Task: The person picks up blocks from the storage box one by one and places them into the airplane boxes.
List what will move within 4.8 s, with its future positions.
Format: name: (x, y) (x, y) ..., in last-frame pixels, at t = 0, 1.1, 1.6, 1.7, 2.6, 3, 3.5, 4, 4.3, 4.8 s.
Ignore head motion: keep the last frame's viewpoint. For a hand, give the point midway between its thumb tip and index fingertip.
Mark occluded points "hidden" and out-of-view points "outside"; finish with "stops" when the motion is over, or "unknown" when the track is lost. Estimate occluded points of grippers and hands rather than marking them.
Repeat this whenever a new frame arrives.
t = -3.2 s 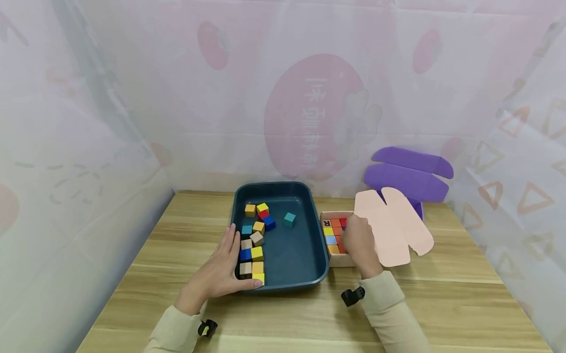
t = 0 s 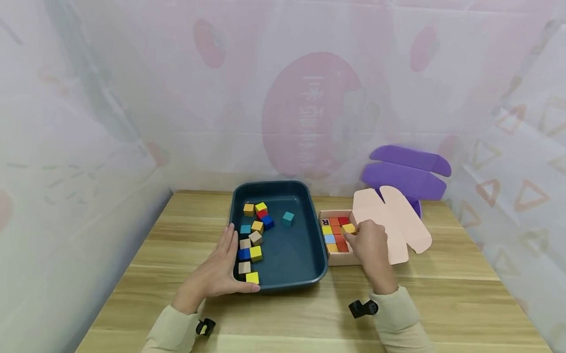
yellow wooden block: (252, 278) (252, 278) (252, 278) (252, 278) (252, 278) (252, 278) (253, 278) (263, 272) (279, 261) (311, 240)
right hand: (339, 238) (342, 226) (342, 226) (341, 233) (274, 256) (253, 273) (248, 279) (257, 273) (273, 262) (307, 241)

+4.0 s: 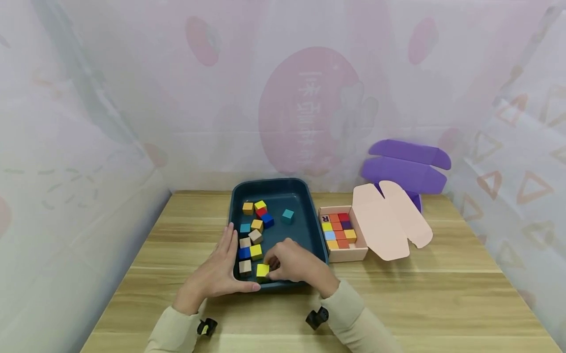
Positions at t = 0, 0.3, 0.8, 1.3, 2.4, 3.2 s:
yellow wooden block: (263, 271) (278, 260) (311, 238) (339, 227) (350, 234) hidden
right hand: (257, 271) (273, 260) (306, 239) (334, 230) (343, 227) (341, 237)

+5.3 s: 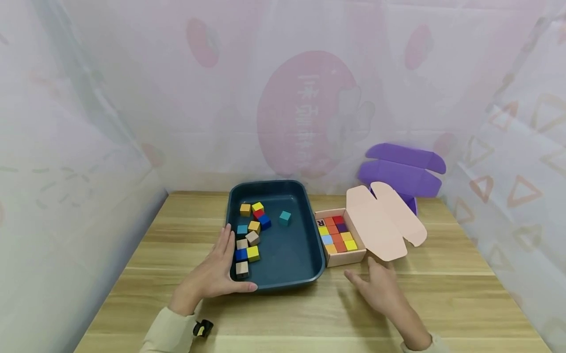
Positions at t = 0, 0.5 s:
right hand: (349, 262) (347, 248)

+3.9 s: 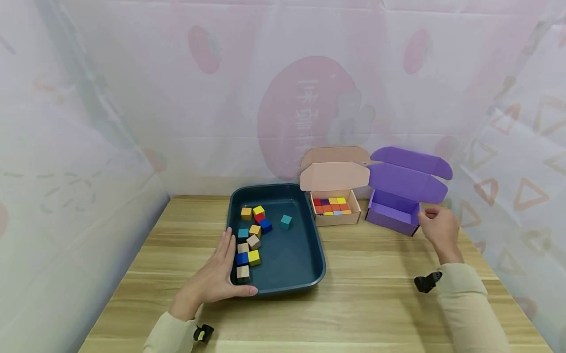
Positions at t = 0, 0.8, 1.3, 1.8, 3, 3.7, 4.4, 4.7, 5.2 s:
purple cardboard box: (402, 195) (403, 197) (410, 209) (402, 222) (386, 226) (378, 232) (368, 236) (365, 238) (363, 236)
right hand: (412, 210) (412, 225) (417, 243) (405, 259) (394, 251) (371, 250) (361, 261) (357, 262) (377, 268)

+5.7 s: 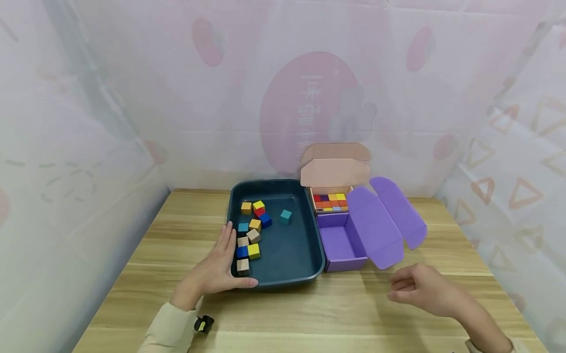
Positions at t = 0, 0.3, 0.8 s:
right hand: (380, 288) (339, 277) (291, 220)

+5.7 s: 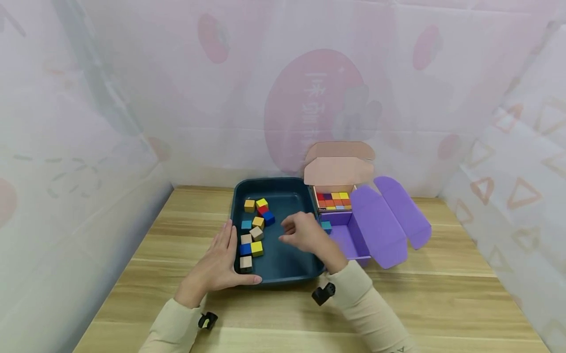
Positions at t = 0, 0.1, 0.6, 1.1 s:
right hand: (273, 232) (265, 236) (251, 246) (257, 245)

